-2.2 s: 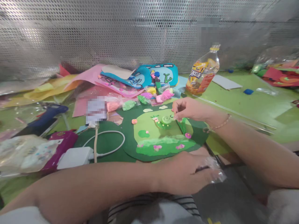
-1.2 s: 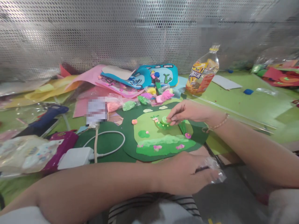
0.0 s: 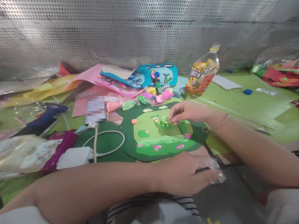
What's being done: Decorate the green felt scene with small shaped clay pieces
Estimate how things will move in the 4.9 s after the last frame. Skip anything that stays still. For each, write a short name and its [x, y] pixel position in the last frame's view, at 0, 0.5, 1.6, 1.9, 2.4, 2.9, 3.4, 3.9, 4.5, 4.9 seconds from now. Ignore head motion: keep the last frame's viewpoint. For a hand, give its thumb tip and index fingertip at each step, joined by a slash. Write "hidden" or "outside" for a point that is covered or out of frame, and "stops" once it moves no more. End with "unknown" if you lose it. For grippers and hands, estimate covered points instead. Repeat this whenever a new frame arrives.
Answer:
right hand: [172, 122]/[171, 120] [172, 121]/[168, 119] [171, 119]/[169, 118] [170, 117]/[169, 115] [171, 116]/[167, 116] [169, 112]/[173, 115] [171, 116]/[170, 112] [171, 118]/[173, 115] [171, 115]/[172, 112] [170, 113]/[167, 113]

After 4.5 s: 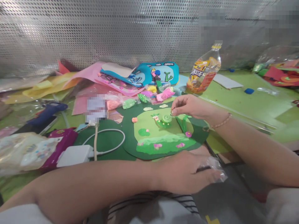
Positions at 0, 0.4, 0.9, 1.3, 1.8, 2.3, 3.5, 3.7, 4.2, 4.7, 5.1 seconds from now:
right hand: [171, 113]/[173, 111] [171, 111]/[168, 111] [172, 116]/[172, 114] [172, 114]/[177, 110] [172, 116]/[175, 112] [171, 117]/[173, 115] [173, 122]/[174, 122] [172, 120]/[168, 119] [170, 114]/[170, 117] [171, 118]/[174, 116] [169, 113]/[168, 116]

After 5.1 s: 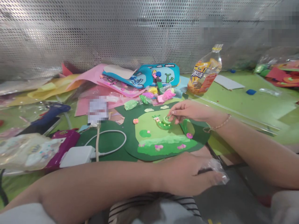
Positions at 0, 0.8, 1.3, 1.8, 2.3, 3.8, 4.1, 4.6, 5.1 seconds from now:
right hand: [170, 114]/[168, 117] [172, 116]/[169, 113] [173, 118]/[170, 115] [172, 115]/[172, 113] [173, 115]/[169, 113] [173, 116]/[169, 113] [174, 117]/[176, 114] [173, 114]/[169, 111] [172, 114]/[168, 110]

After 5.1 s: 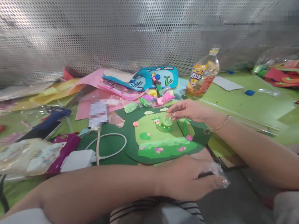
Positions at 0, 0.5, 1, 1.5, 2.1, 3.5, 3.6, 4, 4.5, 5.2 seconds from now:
clear plastic bag of dark clay: [214, 174] [214, 174] [214, 175] [213, 174] [213, 172] [219, 175] [221, 172] [226, 184] [228, 187] [224, 184]
left hand: [229, 183]/[212, 188] [228, 184]/[211, 187] [228, 184]/[209, 186] [230, 186]/[211, 188] [227, 178]/[208, 182] [214, 197]/[221, 181] [203, 194]/[221, 177] [204, 206]/[219, 174] [201, 200]/[220, 174] [204, 200]/[224, 188]
right hand: [171, 116]/[168, 113] [172, 108]/[170, 111] [172, 107]/[177, 115] [171, 116]/[175, 116] [172, 110]/[169, 112] stops

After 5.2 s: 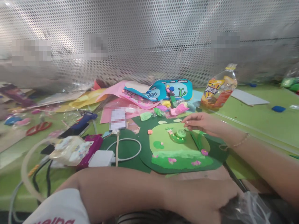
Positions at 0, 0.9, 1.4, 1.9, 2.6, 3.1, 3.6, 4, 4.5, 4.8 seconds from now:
clear plastic bag of dark clay: [248, 209] [248, 199] [251, 205] [195, 145] [198, 149] [200, 153] [199, 152] [205, 157] [204, 157] [206, 157]
left hand: [224, 222]/[248, 214] outside/[234, 214] outside/[241, 218] [209, 146]/[200, 151] [211, 153]/[202, 151] [210, 178]/[207, 151] [204, 175]/[206, 155] [208, 181]/[210, 176] [206, 181]/[210, 177] [206, 180]/[210, 164]
right hand: [186, 123]/[183, 123] [186, 128]/[188, 127] [186, 126]/[187, 124] [198, 127]/[195, 128] [200, 146]/[192, 144] [197, 144]/[196, 145] [198, 144]/[196, 144] [203, 147]/[200, 146] [203, 152]/[197, 152] [200, 131]/[201, 135]

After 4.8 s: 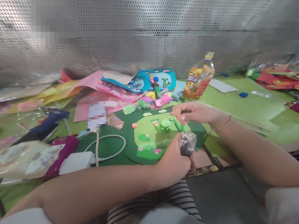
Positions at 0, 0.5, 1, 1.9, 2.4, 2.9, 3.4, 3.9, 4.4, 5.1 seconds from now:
clear plastic bag of dark clay: [187, 144] [203, 159] [204, 161] [204, 169] stops
left hand: [187, 165]/[191, 149] [203, 173]/[203, 165] [203, 175]/[202, 168] [221, 177]/[202, 181] [222, 178]/[203, 181] [222, 179]/[207, 181] [223, 180]/[204, 181] stops
right hand: [181, 120]/[183, 123] [169, 115]/[168, 114] [170, 111]/[169, 111] [173, 111]/[169, 109] [171, 113]/[174, 111] [171, 113]/[171, 110] [171, 112]/[168, 110] [171, 111]/[168, 109] [172, 113]/[172, 111] [171, 112]/[169, 111]

